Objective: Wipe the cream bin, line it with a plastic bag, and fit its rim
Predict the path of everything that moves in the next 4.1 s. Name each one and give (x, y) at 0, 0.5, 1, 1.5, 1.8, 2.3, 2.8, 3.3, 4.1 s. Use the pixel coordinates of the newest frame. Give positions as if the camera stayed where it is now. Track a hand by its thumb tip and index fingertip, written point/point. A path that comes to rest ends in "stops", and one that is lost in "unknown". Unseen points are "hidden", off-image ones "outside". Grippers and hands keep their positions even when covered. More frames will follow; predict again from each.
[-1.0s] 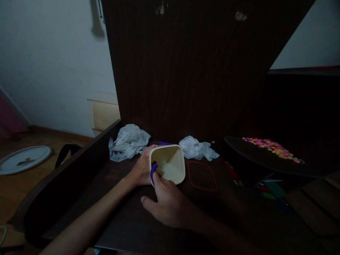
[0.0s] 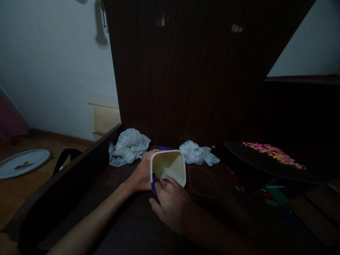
purple cloth: (156, 184) (157, 181) (164, 183) (173, 182) (176, 178) (178, 173) (180, 167) (180, 162) (176, 181)
left hand: (162, 182)/(160, 155) (161, 180)/(159, 154) (161, 185)/(161, 155) (163, 189)/(163, 156) stops
right hand: (152, 198)/(153, 190) (155, 194)/(152, 189) (164, 194)/(159, 188) (172, 197)/(171, 186) (174, 199)/(175, 179) (171, 203)/(177, 172) (176, 174)/(175, 167) (178, 175)/(176, 175) (178, 214)/(169, 186)

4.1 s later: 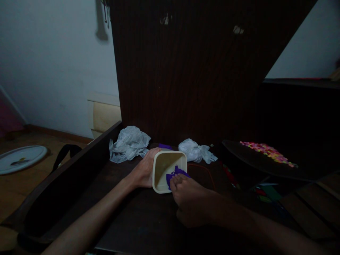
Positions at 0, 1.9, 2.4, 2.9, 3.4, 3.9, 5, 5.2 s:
purple cloth: (175, 177) (167, 182) (166, 184) (165, 186) (164, 188) (166, 177) (167, 188) (170, 179)
right hand: (178, 208)/(169, 182) (161, 232)/(158, 183) unknown

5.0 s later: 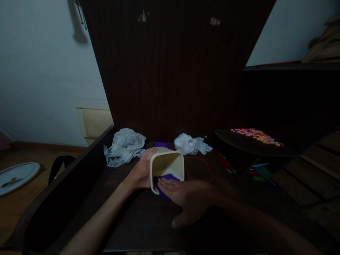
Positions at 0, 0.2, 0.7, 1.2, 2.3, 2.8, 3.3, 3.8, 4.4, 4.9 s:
cream plastic bin: (167, 171) (166, 169) (167, 158) (162, 164) (163, 171) stops
purple cloth: (167, 183) (169, 174) (162, 168) (151, 174) (155, 176) (157, 177) (157, 181) (157, 181) hidden hidden
left hand: (161, 182)/(159, 153) (161, 182)/(158, 152) (158, 174)/(155, 151) (157, 173)/(151, 153) (160, 183)/(153, 156) (158, 180)/(152, 155) (158, 181)/(152, 155) (158, 183)/(152, 156) (161, 187)/(153, 157) (160, 186)/(154, 157)
right hand: (173, 227)/(157, 184) (170, 193)/(164, 177) (159, 178)/(156, 176) (143, 199)/(145, 182) unknown

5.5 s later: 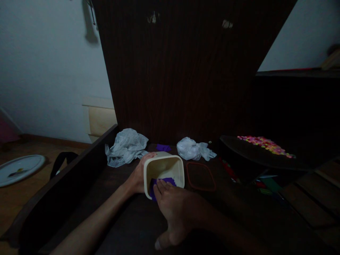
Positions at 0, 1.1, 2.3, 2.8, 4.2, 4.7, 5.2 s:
purple cloth: (160, 186) hidden (168, 182) (159, 184) hidden hidden (165, 174)
right hand: (159, 245)/(153, 186) (145, 221)/(153, 186) (165, 198)/(160, 184) (148, 224)/(149, 188) unknown

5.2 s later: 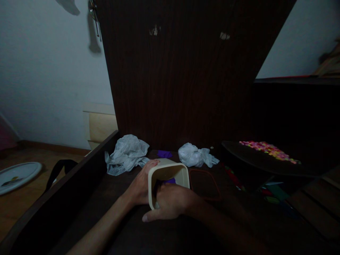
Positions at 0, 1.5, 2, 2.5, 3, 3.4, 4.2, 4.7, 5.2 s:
cream plastic bin: (168, 183) (167, 170) (168, 172) (163, 175) (165, 179) (165, 180) (163, 177) stops
purple cloth: (168, 183) (163, 181) (155, 180) (155, 190) (165, 185) hidden hidden hidden (157, 178)
left hand: (162, 194)/(159, 164) (155, 181)/(147, 154) (160, 188)/(153, 160) (159, 185)/(152, 160) (162, 191)/(154, 161) (161, 189)/(156, 163) (161, 191)/(153, 162) (160, 187)/(152, 160) (159, 186)/(152, 159)
right hand: (141, 223)/(154, 204) (168, 199)/(157, 183) (151, 191)/(150, 187) (146, 215)/(148, 195) (155, 232)/(162, 196) (162, 238)/(157, 195) (150, 225)/(153, 199) (143, 224)/(145, 195) (141, 231)/(139, 192)

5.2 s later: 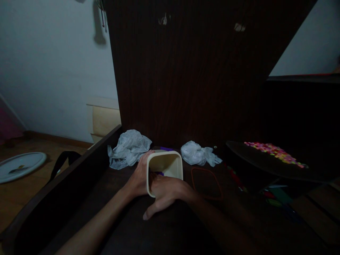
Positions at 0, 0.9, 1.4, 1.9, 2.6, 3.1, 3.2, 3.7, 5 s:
purple cloth: (159, 174) (166, 184) hidden hidden (156, 184) (166, 183) (165, 181) (156, 177) (166, 188)
left hand: (161, 182)/(155, 155) (162, 188)/(155, 155) (162, 185)/(157, 158) (161, 186)/(156, 158) (159, 187)/(153, 154) (161, 188)/(157, 155) (161, 188)/(157, 155) (161, 189)/(158, 157) (162, 194)/(158, 157)
right hand: (142, 225)/(141, 187) (170, 242)/(160, 185) (156, 223)/(155, 196) (150, 219)/(155, 193) (158, 238)/(148, 185) (162, 236)/(162, 194) (160, 231)/(163, 198) (154, 223)/(157, 193) (164, 229)/(160, 189)

